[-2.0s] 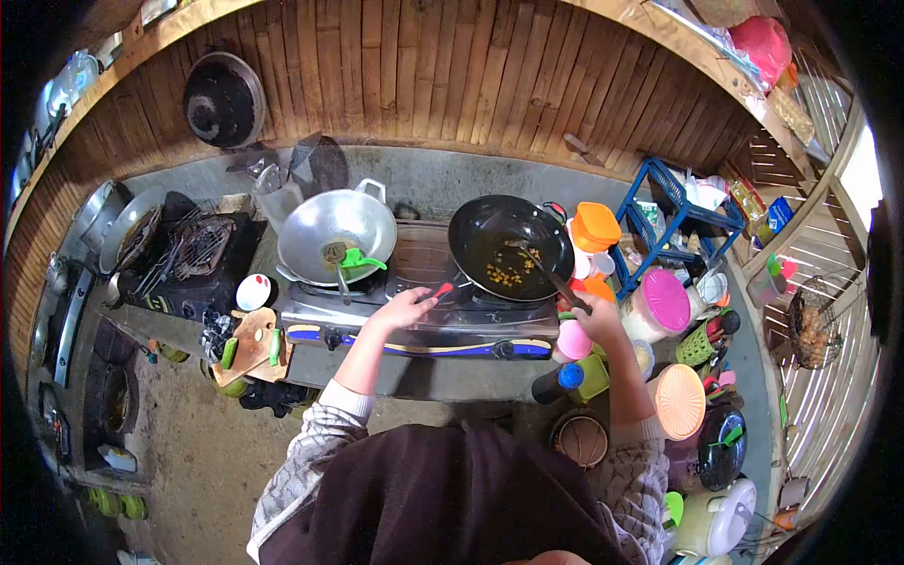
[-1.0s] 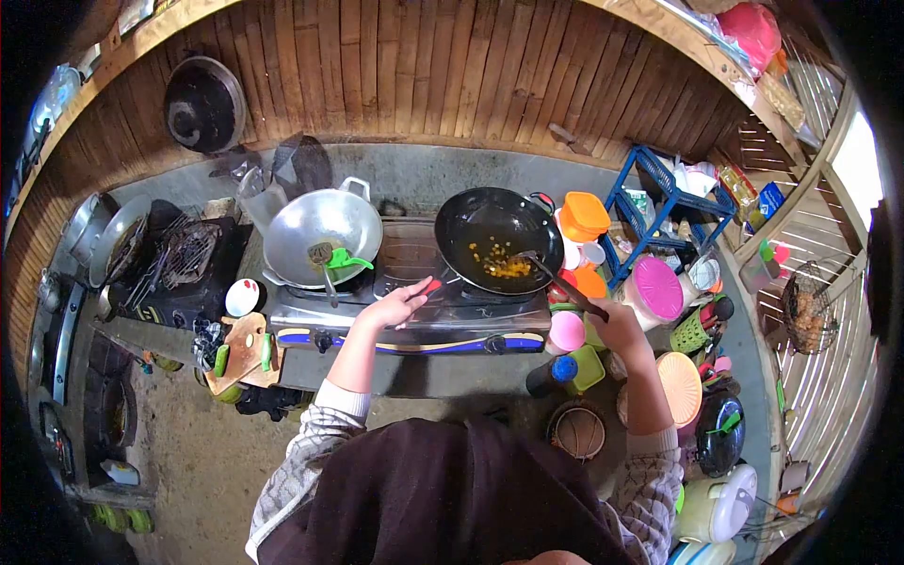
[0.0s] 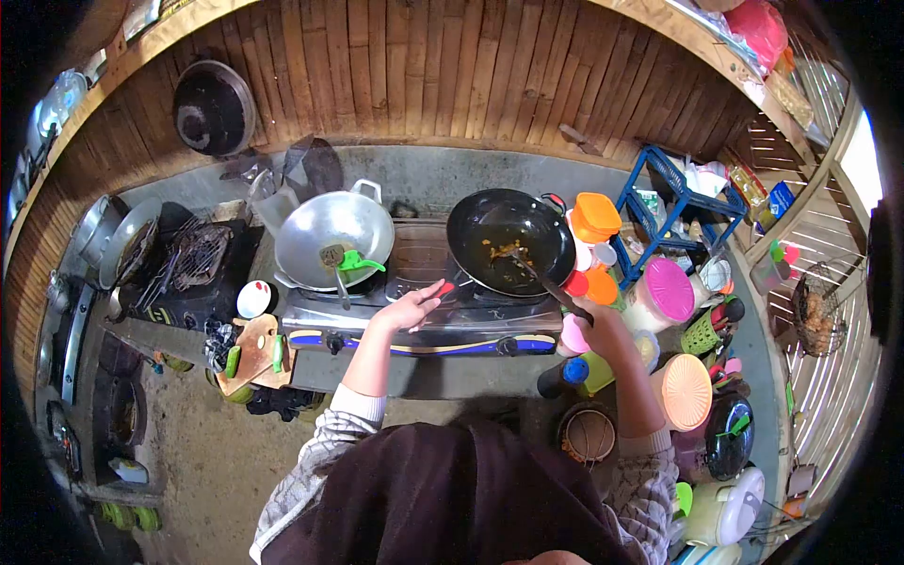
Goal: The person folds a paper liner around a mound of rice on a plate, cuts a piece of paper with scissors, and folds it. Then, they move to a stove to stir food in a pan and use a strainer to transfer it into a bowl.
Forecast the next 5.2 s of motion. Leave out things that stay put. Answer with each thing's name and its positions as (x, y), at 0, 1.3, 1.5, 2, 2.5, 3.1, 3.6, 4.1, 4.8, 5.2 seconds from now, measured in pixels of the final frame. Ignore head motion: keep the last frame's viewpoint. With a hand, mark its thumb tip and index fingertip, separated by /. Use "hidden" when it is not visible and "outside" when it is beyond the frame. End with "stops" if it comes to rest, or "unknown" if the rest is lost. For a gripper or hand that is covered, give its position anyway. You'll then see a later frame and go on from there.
metal spatula with dark wooden handle: (548, 285) (574, 297) (584, 295) (575, 300) (538, 267) (537, 253) (562, 290) (580, 301) (543, 284) (524, 257)
right hand: (577, 317)/(577, 298) (611, 327)/(611, 309) (627, 334)/(626, 313) (613, 331)/(611, 312) (563, 298)/(562, 281) (557, 283)/(558, 267) (589, 328)/(591, 308) (618, 345)/(617, 321) (564, 320)/(564, 297) (542, 291)/(544, 270)

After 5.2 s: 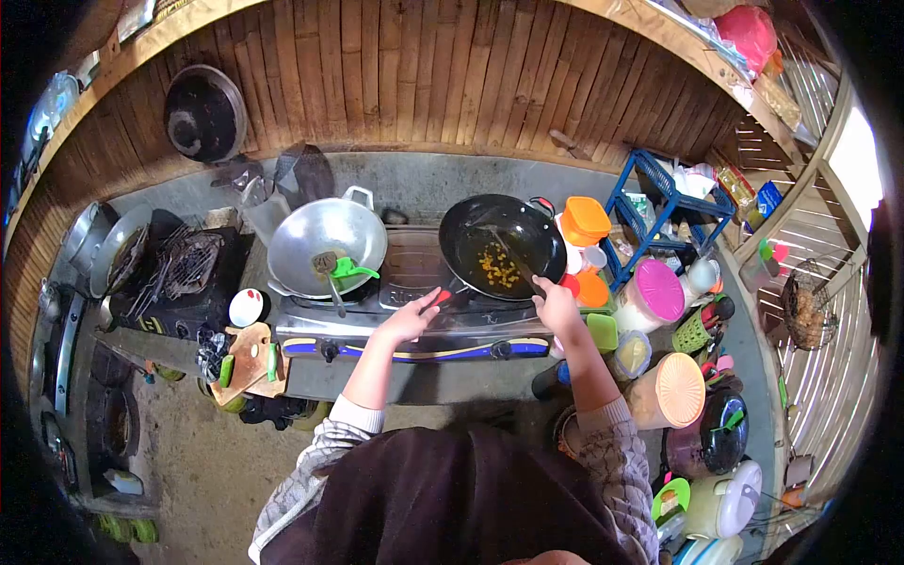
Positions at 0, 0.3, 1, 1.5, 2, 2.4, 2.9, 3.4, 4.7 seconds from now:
metal spatula with dark wooden handle: (517, 261) (525, 259) (554, 290) (576, 304) (555, 306) (528, 277) (523, 266) (536, 292) (542, 307)
right hand: (536, 295)/(537, 274) (542, 293)/(545, 271) (580, 326)/(581, 305) (617, 344)/(616, 321) (584, 342)/(585, 320) (548, 312)/(551, 290) (536, 298)/(541, 281) (558, 328)/(562, 311) (566, 343)/(568, 326)

